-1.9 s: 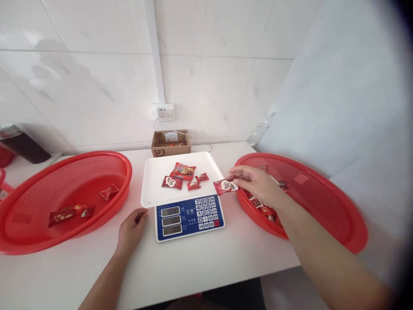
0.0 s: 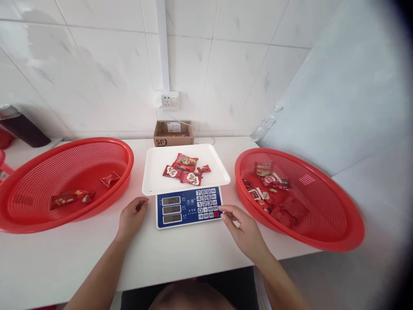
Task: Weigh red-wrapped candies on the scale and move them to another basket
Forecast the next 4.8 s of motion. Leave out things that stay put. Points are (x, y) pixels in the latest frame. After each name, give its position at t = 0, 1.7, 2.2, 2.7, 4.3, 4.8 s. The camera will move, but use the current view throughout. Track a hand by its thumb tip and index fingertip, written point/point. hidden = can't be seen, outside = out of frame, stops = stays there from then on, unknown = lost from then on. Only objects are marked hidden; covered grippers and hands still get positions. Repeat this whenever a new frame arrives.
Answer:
red plastic basket: (65, 183) (65, 183) (65, 183) (65, 183) hidden outside
red plastic basket: outside outside outside outside outside (38, 179)
small red and gold candy: hidden hidden (235, 167) (198, 171) stops
right hand: (224, 215)/(219, 209) (269, 190)/(269, 184) (236, 170)/(232, 167) (214, 192)/(209, 186) (228, 215)/(226, 213) (228, 214)/(225, 213)

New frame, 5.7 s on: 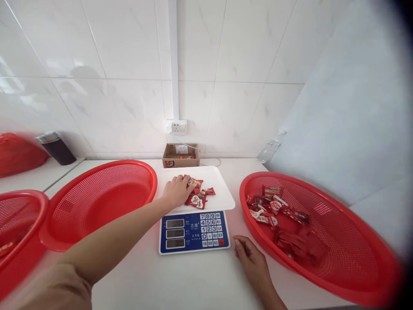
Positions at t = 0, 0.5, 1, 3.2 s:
large red snack packet with picture: (194, 184) (166, 172) (124, 182) (124, 182)
red packet with white label: (174, 184) (169, 174) (114, 199) (114, 199)
red packet with white label: (197, 201) (197, 201) (204, 196) (91, 222)
left hand: (194, 184)/(191, 177) (171, 168)/(165, 167) (212, 204)/(212, 188) (146, 218)/(146, 214)
right hand: (236, 241)/(233, 240) (236, 241)/(233, 241) (237, 241)/(233, 241) (237, 190)/(234, 180)

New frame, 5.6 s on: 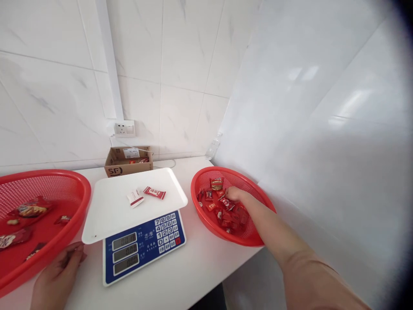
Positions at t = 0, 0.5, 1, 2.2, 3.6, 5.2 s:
red packet with round logo: (227, 202) (228, 204) (185, 188) (145, 208) stops
large red, yellow and white packet: hidden hidden hidden hidden (166, 181) (116, 213)
right hand: (222, 196)/(224, 196) (224, 199)/(225, 201) (191, 181)/(188, 183) unknown

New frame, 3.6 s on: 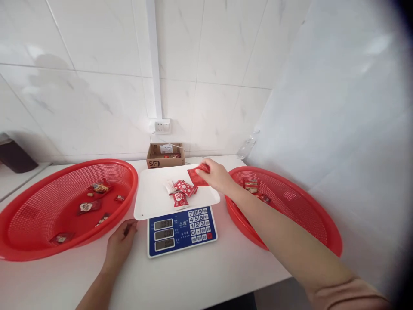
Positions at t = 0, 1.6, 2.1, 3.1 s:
large red, yellow and white packet: (198, 176) (156, 199) stops

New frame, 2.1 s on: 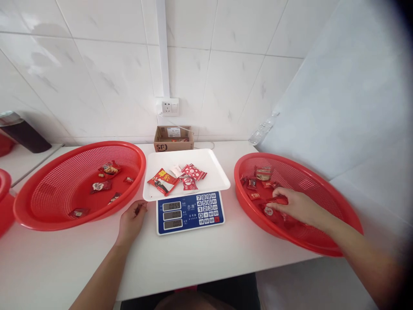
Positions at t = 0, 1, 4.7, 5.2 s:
right hand: (268, 202)/(275, 203) (271, 215)/(265, 209) (224, 224)/(221, 222) (224, 224)/(221, 222)

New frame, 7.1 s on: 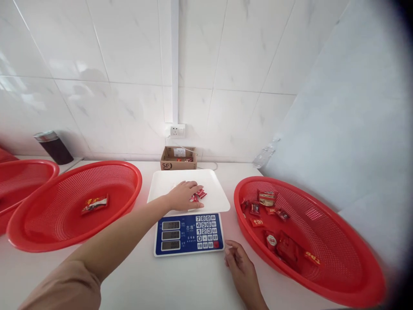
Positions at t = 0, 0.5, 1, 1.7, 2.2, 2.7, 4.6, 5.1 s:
white and red packet: (178, 190) (178, 190) (178, 190) (142, 182) (121, 200) (100, 218) hidden hidden
narrow red candy bar: (201, 194) (193, 171) hidden hidden hidden hidden hidden hidden
red packet with round logo: (195, 197) (186, 174) (131, 196) stops
red packet with white flowers: (198, 191) (190, 172) (120, 193) stops
red packet with gold print: (288, 247) (288, 247) (288, 247) (288, 247) (287, 244) (275, 201) (176, 189) (176, 189)
red candy with round white label: (272, 240) (272, 240) (272, 240) (272, 240) (272, 240) (272, 240) (284, 244) hidden
left hand: (203, 207)/(203, 187) (194, 176)/(190, 172) (131, 183)/(129, 174) (149, 187)/(154, 190) unknown
right hand: (227, 249)/(224, 244) (225, 249)/(223, 244) (227, 247)/(223, 244) (225, 248)/(222, 243) (277, 231)/(269, 213) (274, 212)/(271, 207) (282, 254)/(278, 229) unknown

